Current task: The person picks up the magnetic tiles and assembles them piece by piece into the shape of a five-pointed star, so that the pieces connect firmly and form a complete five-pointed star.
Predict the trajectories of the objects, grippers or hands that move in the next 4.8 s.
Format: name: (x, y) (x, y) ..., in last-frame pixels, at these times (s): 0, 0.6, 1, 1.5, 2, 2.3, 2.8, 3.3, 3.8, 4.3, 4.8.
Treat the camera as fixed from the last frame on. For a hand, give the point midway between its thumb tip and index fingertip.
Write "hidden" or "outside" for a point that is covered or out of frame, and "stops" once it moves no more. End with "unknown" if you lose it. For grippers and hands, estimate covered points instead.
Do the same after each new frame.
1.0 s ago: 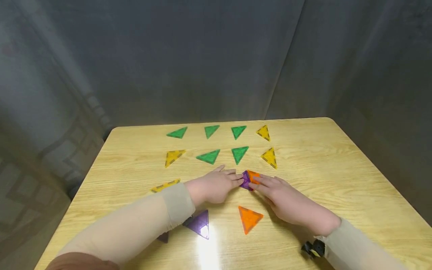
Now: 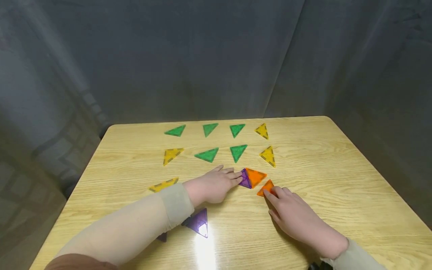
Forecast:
purple triangle tile: (199, 222) (199, 222) (200, 222) (226, 212) (238, 187) stops
purple triangle tile: (163, 237) (163, 237) (163, 237) (163, 237) hidden hidden hidden (154, 233) (176, 235) (236, 226) (244, 204)
orange triangle tile: (267, 190) (264, 187) (264, 187) (266, 196) (268, 198) (267, 199) (267, 196) stops
left hand: (235, 186) (233, 182) (192, 218) (221, 224) (238, 199) (238, 197) (236, 196) (156, 223) (173, 242) (234, 239) (251, 228)
right hand: (269, 203) (267, 188) (268, 188) (270, 194) stops

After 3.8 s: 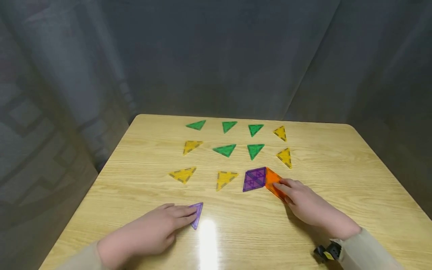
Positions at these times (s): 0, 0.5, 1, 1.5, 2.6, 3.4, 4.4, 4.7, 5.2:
purple triangle tile: (259, 175) (259, 175) (259, 175) (258, 174) (271, 177) hidden (269, 175) stops
purple triangle tile: (250, 183) (250, 183) (250, 183) (251, 182) (262, 183) hidden hidden hidden (258, 181)
purple triangle tile: (195, 214) (250, 214) (259, 196) (259, 194) (264, 196) (257, 200) (257, 200) (257, 200) hidden
orange triangle tile: (271, 177) (271, 177) (271, 177) (272, 177) (284, 183) hidden (279, 180) stops
orange triangle tile: (279, 193) (279, 193) (279, 193) (279, 193) (288, 201) hidden hidden hidden (288, 192)
yellow triangle tile: (225, 178) (225, 178) (225, 178) (225, 178) (225, 178) (225, 178) (219, 185) (219, 182) (209, 179)
left hand: (189, 224) (245, 229) (263, 222) (264, 209) (263, 205) (181, 172) (190, 172) (190, 179) (187, 172)
right hand: (282, 192) (282, 192) (281, 192) (282, 192) (291, 202) (255, 184) (219, 178) (224, 188) (217, 190)

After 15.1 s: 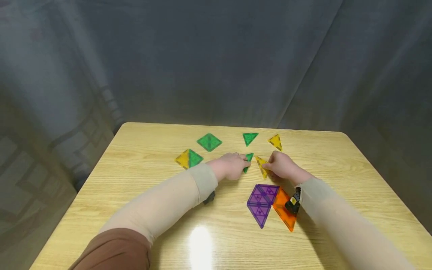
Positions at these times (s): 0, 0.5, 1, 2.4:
yellow triangle tile: (263, 167) (254, 163) stops
left hand: (249, 167) (246, 168) (247, 168) (250, 142)
right hand: (269, 167) (261, 164) (261, 165) (285, 141)

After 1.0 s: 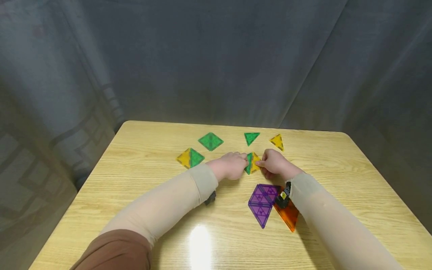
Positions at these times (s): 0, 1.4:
left hand: (248, 168) (252, 142)
right hand: (263, 165) (287, 141)

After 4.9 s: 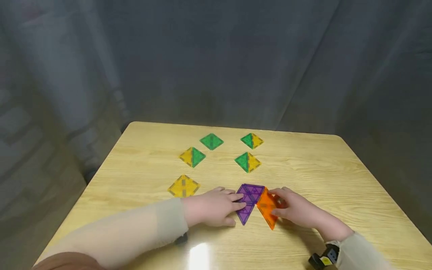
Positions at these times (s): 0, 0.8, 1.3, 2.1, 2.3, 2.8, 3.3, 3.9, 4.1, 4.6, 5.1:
purple triangle tile: (254, 191) (243, 192) (246, 191) (246, 190) (246, 190) (248, 191) (248, 190) (244, 190) stops
purple triangle tile: (244, 197) hidden hidden hidden hidden hidden hidden (230, 197) (230, 197) (231, 195) (231, 193)
purple triangle tile: (244, 211) (226, 216) (226, 217) (226, 216) (226, 216) (228, 216) (229, 216) (229, 213) (230, 214) (230, 211) (229, 210)
orange triangle tile: (266, 199) (251, 199) (251, 199) (251, 199) (251, 199) (254, 199) (256, 198) stops
orange triangle tile: (270, 214) (253, 215) (253, 216) (255, 217) (254, 216) (256, 219) (258, 218) stops
left hand: (244, 217) (242, 200) (243, 200) (246, 200) (244, 201) (246, 199) (247, 198) (236, 188) (233, 191) (227, 195) (227, 195)
right hand: (272, 204) (259, 202) (259, 202) (258, 200) (260, 196) stops

